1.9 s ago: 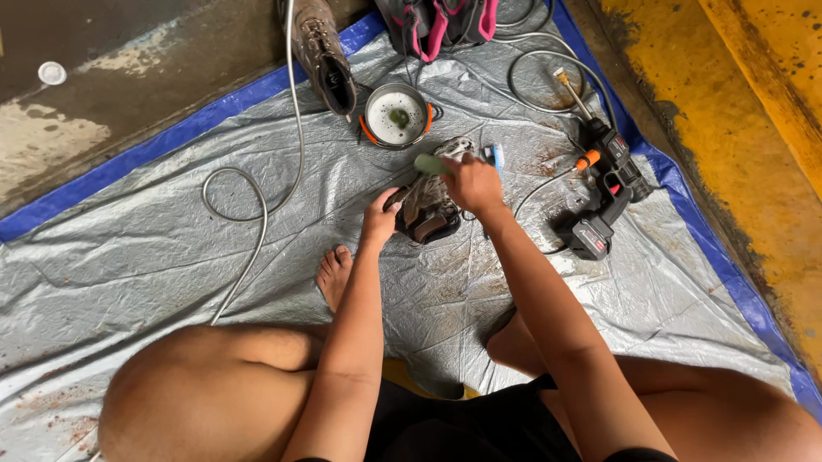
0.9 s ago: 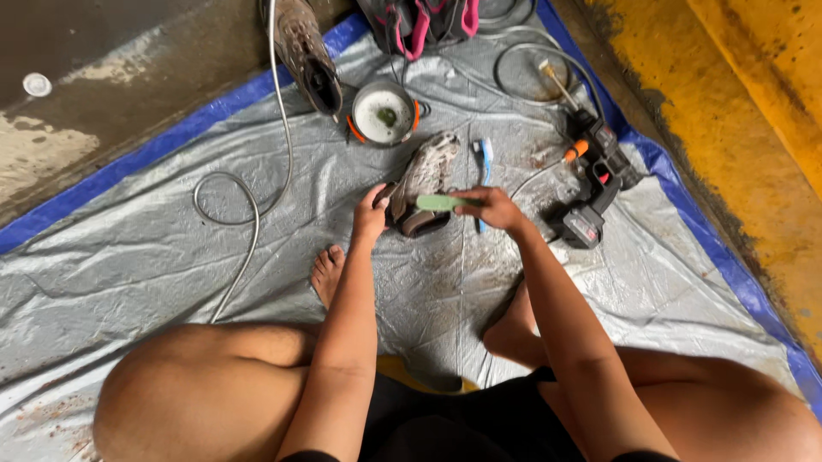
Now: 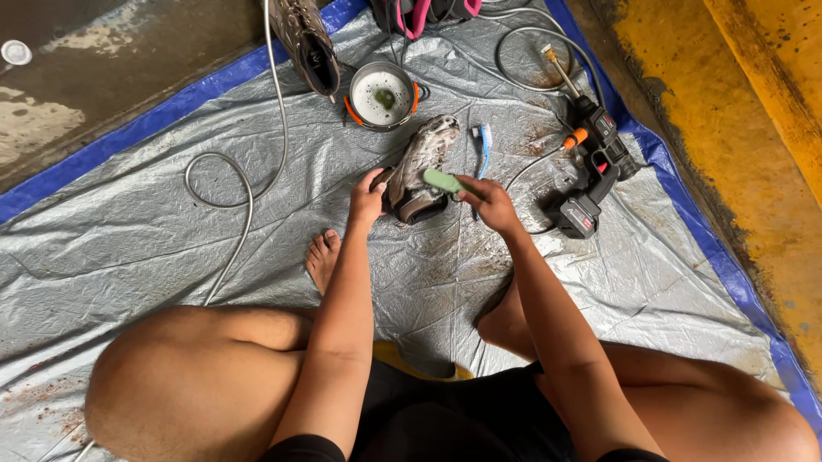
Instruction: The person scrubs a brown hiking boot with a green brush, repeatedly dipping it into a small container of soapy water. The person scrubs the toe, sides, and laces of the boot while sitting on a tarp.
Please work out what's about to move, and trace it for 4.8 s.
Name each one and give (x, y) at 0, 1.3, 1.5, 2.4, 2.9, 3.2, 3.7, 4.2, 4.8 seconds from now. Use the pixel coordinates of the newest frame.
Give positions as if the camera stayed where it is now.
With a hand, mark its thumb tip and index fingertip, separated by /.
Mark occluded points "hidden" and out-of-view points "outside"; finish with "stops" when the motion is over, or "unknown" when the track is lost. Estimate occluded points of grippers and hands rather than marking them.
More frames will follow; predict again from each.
green scrub brush: (447, 184) (420, 201) (422, 199) (429, 192) (410, 196) (411, 188) (415, 172) (399, 194) (399, 204)
right hand: (454, 195)/(450, 179) (433, 205)/(434, 188) (428, 209)/(428, 194) (432, 203)/(434, 187) (420, 205)/(420, 191) (420, 198)/(421, 185) (420, 186)/(422, 168) (409, 200)/(406, 184) (407, 212)/(402, 196)

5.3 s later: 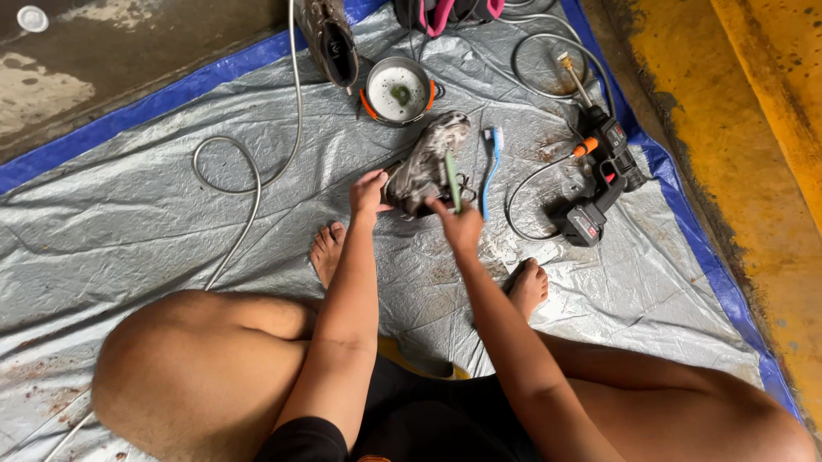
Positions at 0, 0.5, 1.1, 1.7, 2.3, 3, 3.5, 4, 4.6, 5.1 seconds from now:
green scrub brush: (452, 181) (438, 180) (425, 190) (436, 190) (455, 177) (456, 181) (455, 179) (456, 184) (457, 185) (442, 194)
left hand: (386, 171)/(382, 167) (394, 187)/(383, 172) (394, 189)/(384, 174) (399, 187)/(388, 173) (392, 183)/(380, 172) stops
right hand: (419, 203)/(436, 210) (423, 199)/(433, 209) (427, 198)/(438, 183) (440, 202)/(446, 187) (457, 192)/(466, 177) (460, 200)/(465, 177) (458, 197)/(460, 177) (459, 205)/(463, 183) (457, 204)/(461, 184) (445, 213)/(445, 191)

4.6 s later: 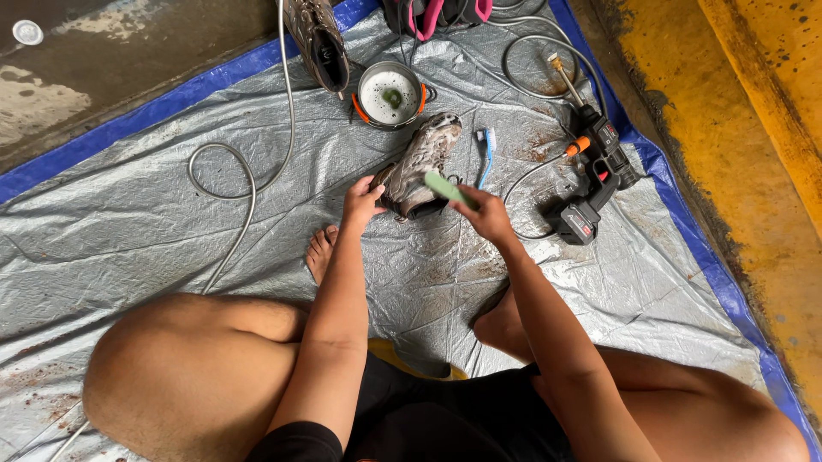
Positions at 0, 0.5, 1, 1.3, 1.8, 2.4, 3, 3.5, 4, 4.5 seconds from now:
green scrub brush: (447, 189) (432, 198) (440, 188) (438, 185) (439, 164) (432, 136) (426, 140) (435, 143) (426, 159) (437, 163)
right hand: (448, 208)/(452, 188) (436, 217)/(435, 195) (444, 206)/(448, 182) (440, 202)/(446, 182) (440, 180)/(446, 161) (436, 155)/(438, 137) (430, 156)/(429, 140) (442, 157)/(443, 141) (433, 170)/(430, 153) (437, 177)/(439, 156)

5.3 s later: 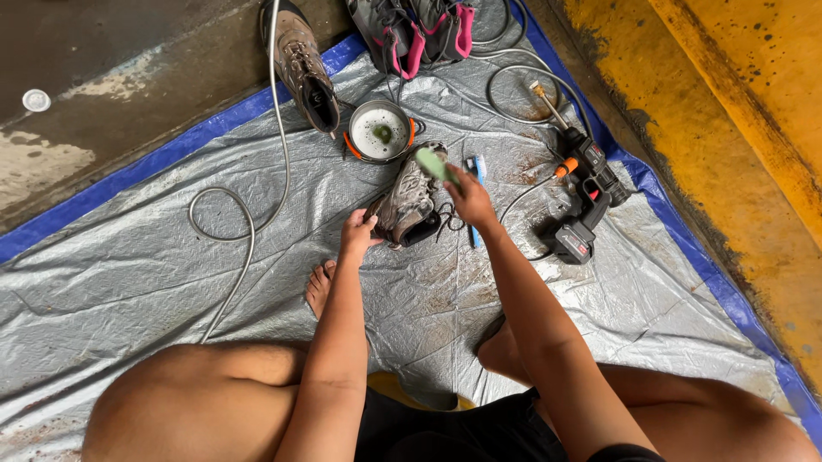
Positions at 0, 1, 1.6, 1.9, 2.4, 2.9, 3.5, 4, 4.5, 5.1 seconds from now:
soapy brown hiking boot: (408, 200) (411, 205) (411, 207) (418, 205) (426, 190) (432, 178) (446, 178) (451, 194) (449, 198) (449, 203)
green scrub brush: (435, 167) (431, 172) (418, 211) (432, 209) (450, 179) (455, 171) (464, 169) (473, 171) (475, 180) (469, 182)
left hand: (374, 214)/(368, 209) (380, 217)/(373, 210) (380, 219)/(367, 216) (388, 199)/(374, 189) (428, 162)/(419, 147) (441, 141)/(434, 138) (465, 140)/(456, 135) (469, 152)/(449, 156) (466, 150)/(448, 173) (469, 151)/(450, 177)
right hand: (441, 184)/(443, 166) (435, 186)/(438, 168) (425, 225)/(425, 207) (433, 227)/(438, 210) (452, 196)/(456, 184) (454, 188)/(458, 179) (462, 184)/(464, 180) (474, 190)/(477, 182) (469, 195)/(477, 183) (473, 200)/(476, 186)

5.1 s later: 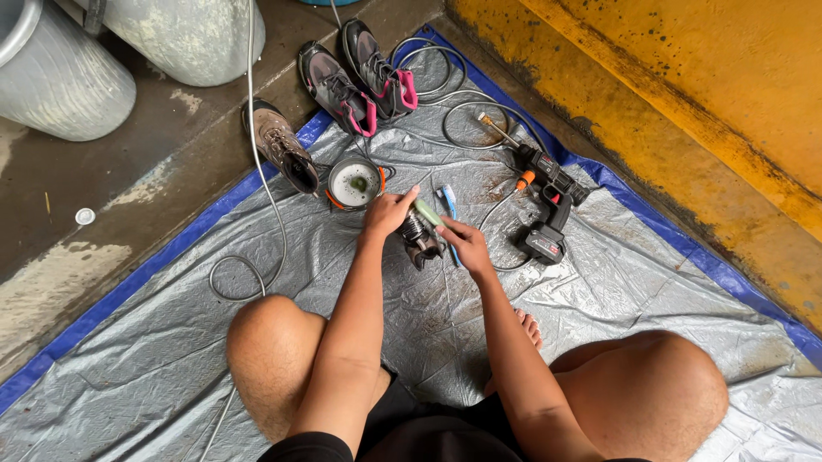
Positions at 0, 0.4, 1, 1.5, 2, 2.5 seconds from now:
green scrub brush: (429, 213) (428, 224) (437, 236) (443, 235) (439, 227) (453, 215)
left hand: (420, 189)/(414, 212) (417, 194)/(411, 210) (411, 191)/(408, 207) (407, 187)/(404, 205) (405, 186)/(403, 203) (398, 179)/(401, 194)
right hand: (435, 227)/(437, 215) (429, 236)/(432, 222) (438, 249)/(444, 234) (446, 248)/(448, 237) (438, 239)/(447, 223) (449, 228)/(461, 215)

